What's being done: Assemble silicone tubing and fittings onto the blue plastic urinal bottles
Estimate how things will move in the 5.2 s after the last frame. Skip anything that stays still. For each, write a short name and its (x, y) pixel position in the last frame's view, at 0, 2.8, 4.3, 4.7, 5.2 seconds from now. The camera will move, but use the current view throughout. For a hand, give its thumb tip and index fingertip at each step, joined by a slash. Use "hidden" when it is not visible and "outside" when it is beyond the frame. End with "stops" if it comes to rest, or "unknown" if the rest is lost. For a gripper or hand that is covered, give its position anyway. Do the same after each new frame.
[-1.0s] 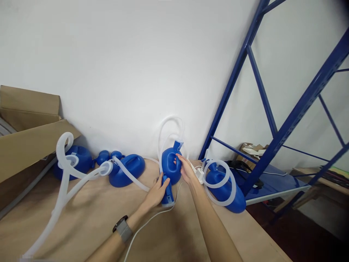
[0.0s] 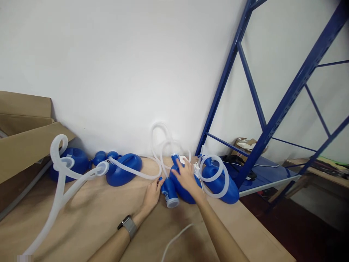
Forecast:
large blue urinal bottle: (187, 185) (182, 176) stops
blue receiver cup with handle: (170, 191) (161, 192) stops
blue receiver cup with handle: (113, 156) (113, 156) (151, 170) (152, 176) (152, 182)
translucent round lid: hidden hidden (131, 158) (115, 159) (112, 160)
small white silicone ring: hidden hidden hidden (134, 174) (133, 183)
translucent hose with cap fitting: (134, 172) (189, 140) (168, 140) stops
translucent looped hose: (157, 127) (156, 140) stops
right hand: (174, 170)/(176, 161) (197, 144)/(194, 146) (139, 177)/(141, 154) (141, 190)/(136, 163) (146, 192)/(139, 166)

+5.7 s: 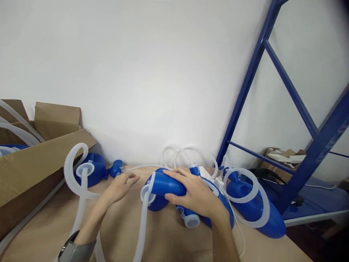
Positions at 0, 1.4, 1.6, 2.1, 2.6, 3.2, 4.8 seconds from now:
blue receiver cup with handle: (168, 185) (156, 179) (152, 178) (126, 163) (127, 162) (129, 162) (135, 186)
small white silicone ring: (152, 183) (123, 201) stops
translucent hose with cap fitting: (210, 183) (210, 183) (210, 183) (210, 183) (169, 166) (170, 164) (184, 166)
left hand: (140, 176)/(139, 179) (136, 177)/(135, 184) (142, 168)/(145, 168) (118, 153)/(118, 157) (117, 152)/(118, 156) (119, 152)/(117, 160) (131, 169)/(129, 184)
right hand: (167, 193)/(162, 170) (153, 190)/(157, 170) (146, 192)/(152, 169) (155, 167)/(151, 182) (153, 166)/(149, 178) (155, 165)/(151, 175) (174, 159)/(164, 177)

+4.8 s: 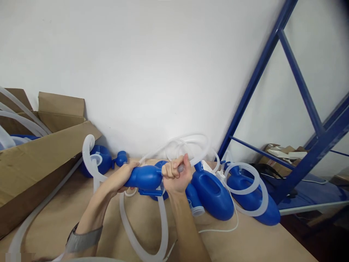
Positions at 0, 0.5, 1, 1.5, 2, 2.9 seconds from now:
blue receiver cup with handle: (144, 177) (150, 167) (133, 160) (132, 167) (141, 177) (141, 176)
translucent hose with cap fitting: (194, 159) (192, 149) (199, 145) (179, 156) (173, 167) (173, 167)
left hand: (139, 161)/(138, 175) (141, 173)/(139, 156) (111, 151)/(118, 155) (133, 162)/(125, 159) (143, 176)/(139, 176) (157, 200)/(150, 194)
right hand: (185, 152)/(174, 169) (190, 150)/(190, 163) (198, 146)/(195, 159) (164, 150)/(159, 157) (151, 168)/(152, 178) (149, 170)/(154, 182)

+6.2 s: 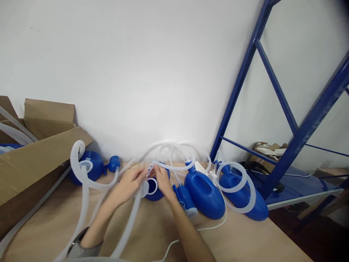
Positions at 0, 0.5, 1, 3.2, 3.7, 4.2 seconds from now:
blue receiver cup with handle: (132, 180) (132, 180) (132, 180) (132, 180) (138, 173) (167, 162)
large white silicone ring: (152, 186) (152, 186) (154, 184) (110, 218) stops
translucent hose with cap fitting: (134, 209) (125, 253) (125, 253) (169, 182) (169, 197) (169, 197)
left hand: (152, 170)/(146, 179) (140, 185)/(136, 186) (155, 191)/(153, 195) unknown
right hand: (154, 162)/(150, 172) (154, 161)/(148, 172) (153, 163)/(148, 174) (162, 187)/(180, 194) (155, 188)/(154, 165) (170, 175)/(170, 152)

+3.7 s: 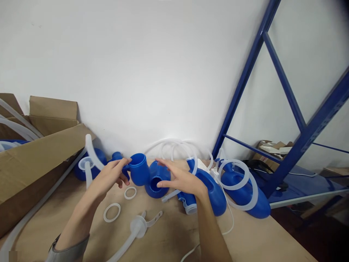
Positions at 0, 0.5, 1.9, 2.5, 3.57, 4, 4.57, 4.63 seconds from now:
blue receiver cup with handle: (139, 170) (169, 158) (151, 181) (148, 184) (132, 170) (133, 165) (129, 165) (128, 165)
small white silicone ring: (130, 193) (131, 195) (131, 193) hidden (120, 156) (115, 156) (110, 153) (110, 153)
translucent hose with cap fitting: (172, 194) (172, 194) (172, 194) (172, 194) (169, 192) (170, 188) (173, 169) (174, 169)
left hand: (133, 158)/(131, 168) (137, 182)/(136, 179) (133, 165)/(143, 170) (140, 187)/(151, 174) (130, 151)/(128, 149) (125, 149)/(123, 148) (118, 148)/(118, 151) (117, 148)/(117, 151)
right hand: (156, 185)/(155, 162) (171, 171)/(171, 149) (162, 174)/(162, 154) (160, 169)/(163, 165) (170, 201)/(170, 188) (174, 189)/(172, 187) (182, 165)/(180, 166) (182, 165)/(179, 165)

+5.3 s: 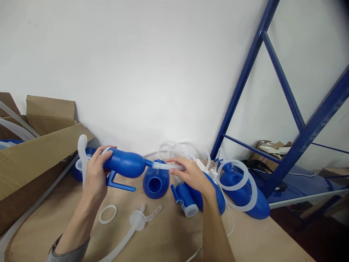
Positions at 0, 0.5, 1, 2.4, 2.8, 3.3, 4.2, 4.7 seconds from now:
blue receiver cup with handle: (127, 163) (134, 169) (143, 176) (130, 163) (127, 163) (125, 163) (152, 161) (180, 179)
small white silicone ring: (106, 154) (107, 163) (117, 179) (105, 163) (99, 163) (98, 163) (135, 156) (167, 175)
translucent hose with cap fitting: (170, 167) (172, 168) (180, 171) (174, 157) (173, 157) (172, 156) (180, 147) (180, 147)
left hand: (114, 149)/(116, 149) (133, 159)/(123, 154) (145, 174)/(132, 161) (129, 155)/(118, 152) (123, 155)/(114, 152) (123, 157)/(113, 152) (128, 151)/(137, 148) (109, 214)/(115, 205)
right hand: (167, 169)/(164, 164) (168, 158)/(169, 176) (174, 154)/(171, 174) (156, 160)/(154, 173) (153, 160)/(150, 172) (152, 161)/(149, 173) (161, 172)/(161, 151) (191, 190)/(185, 167)

